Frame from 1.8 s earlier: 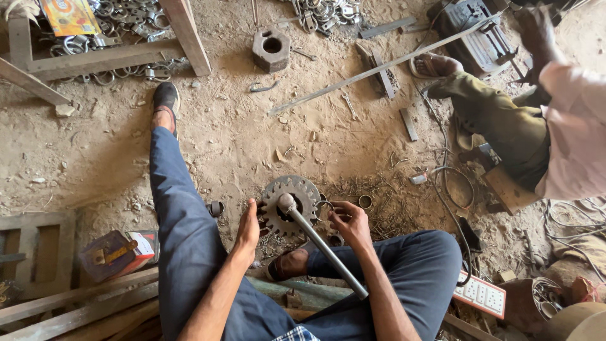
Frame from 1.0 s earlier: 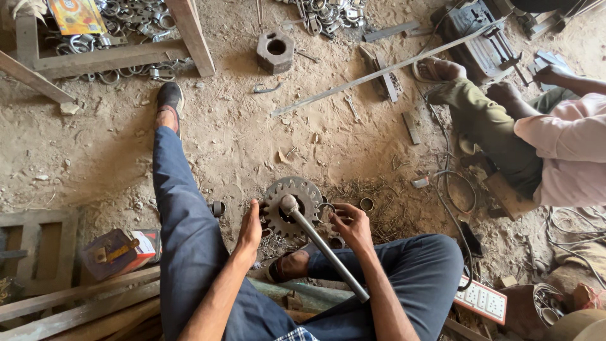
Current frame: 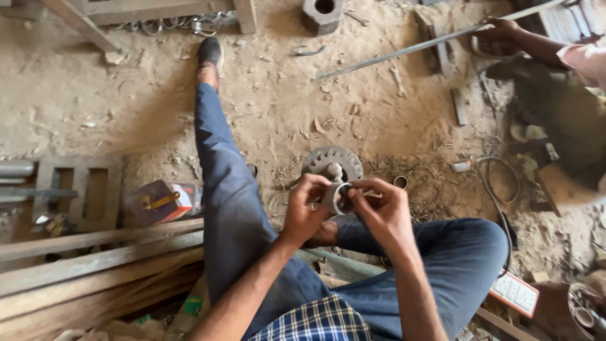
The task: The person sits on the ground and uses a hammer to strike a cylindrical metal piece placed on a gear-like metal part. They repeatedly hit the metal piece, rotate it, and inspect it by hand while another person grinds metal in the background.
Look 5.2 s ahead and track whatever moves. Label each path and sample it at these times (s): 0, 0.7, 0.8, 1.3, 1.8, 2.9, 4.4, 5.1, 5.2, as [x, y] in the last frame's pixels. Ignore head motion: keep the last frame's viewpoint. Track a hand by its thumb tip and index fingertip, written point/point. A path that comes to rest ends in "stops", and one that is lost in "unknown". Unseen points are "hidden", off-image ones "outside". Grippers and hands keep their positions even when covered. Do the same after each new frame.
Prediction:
left hand: [336, 194]/[330, 182] [334, 199]/[333, 191] [334, 200]/[333, 193] [333, 200]/[333, 192] [329, 192]/[331, 185] [333, 200]/[332, 198] [330, 191]/[332, 192] stops
right hand: [350, 193]/[348, 185] [343, 201]/[344, 195] [343, 202]/[344, 195] [345, 204]/[344, 198] [346, 192]/[345, 197] [347, 203]/[348, 190] [341, 202]/[343, 189] [341, 197]/[340, 195] [342, 199]/[340, 199]

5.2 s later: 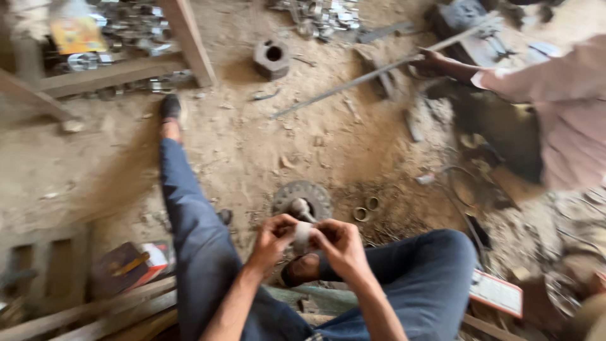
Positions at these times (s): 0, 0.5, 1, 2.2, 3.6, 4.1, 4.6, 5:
wide grey metal ring: [303, 236] [314, 239] [306, 238] [306, 236] [316, 241] [306, 238] [300, 236] [307, 238]
right hand: [313, 233]/[312, 232] [323, 233]/[321, 223] [316, 236]/[317, 229] [316, 235]/[315, 231] [316, 238]/[316, 232] [312, 231]/[309, 235] [308, 230]/[308, 227] [312, 231]/[315, 226]

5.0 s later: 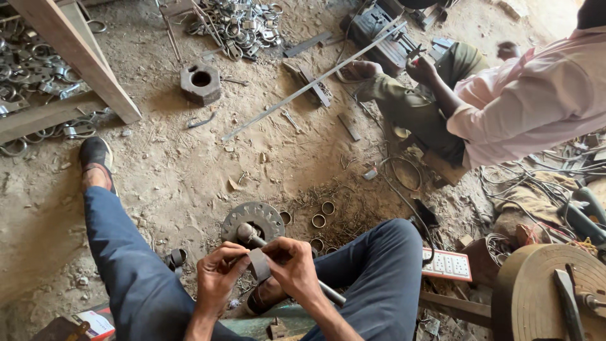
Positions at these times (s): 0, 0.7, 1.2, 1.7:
right hand: [263, 257]/[265, 250] [267, 256]/[268, 252] [272, 260]/[270, 250] [278, 256]/[269, 238]

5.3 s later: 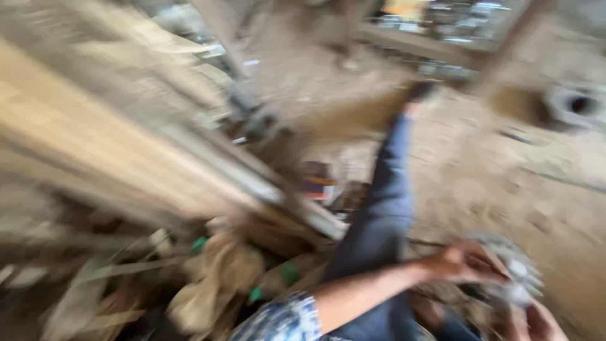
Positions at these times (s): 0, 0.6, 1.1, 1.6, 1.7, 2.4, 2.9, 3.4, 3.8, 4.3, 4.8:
wide grey metal ring: [516, 295] [449, 283] [465, 300] [469, 312] [469, 311] [462, 307] [465, 310] [452, 297] [469, 313] [465, 310] [462, 304]
left hand: [491, 281]/[496, 275] [455, 283]/[462, 280] [465, 295]/[473, 287] [469, 299]/[470, 297] [468, 299]/[470, 297] [467, 297]/[469, 296] [469, 301]/[471, 300] [461, 291]/[465, 287] [466, 298]/[469, 297] [468, 298]/[467, 296] [464, 291]/[466, 290]
right hand: [498, 303]/[496, 299] [472, 296]/[466, 299] [476, 304]/[475, 299] [470, 309]/[473, 304] [471, 310]/[473, 303] [476, 308]/[471, 305] [472, 309]/[467, 304] [465, 306]/[458, 303] [477, 309]/[477, 302] [470, 308]/[471, 308] [474, 306]/[477, 308]

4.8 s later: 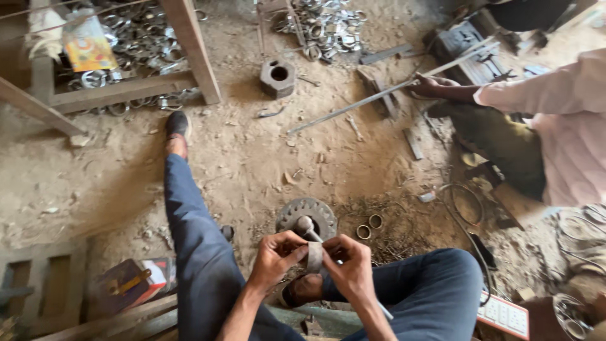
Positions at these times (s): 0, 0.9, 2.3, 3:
wide grey metal ring: [314, 257] [305, 251] [290, 259] [297, 254]
left hand: [307, 248]/[308, 246] [302, 244]/[305, 240] [277, 259]/[283, 243] [284, 247]/[286, 241]
right hand: [322, 250]/[325, 248] [318, 245]/[320, 239] [312, 250]/[307, 249] [310, 246]/[311, 244]

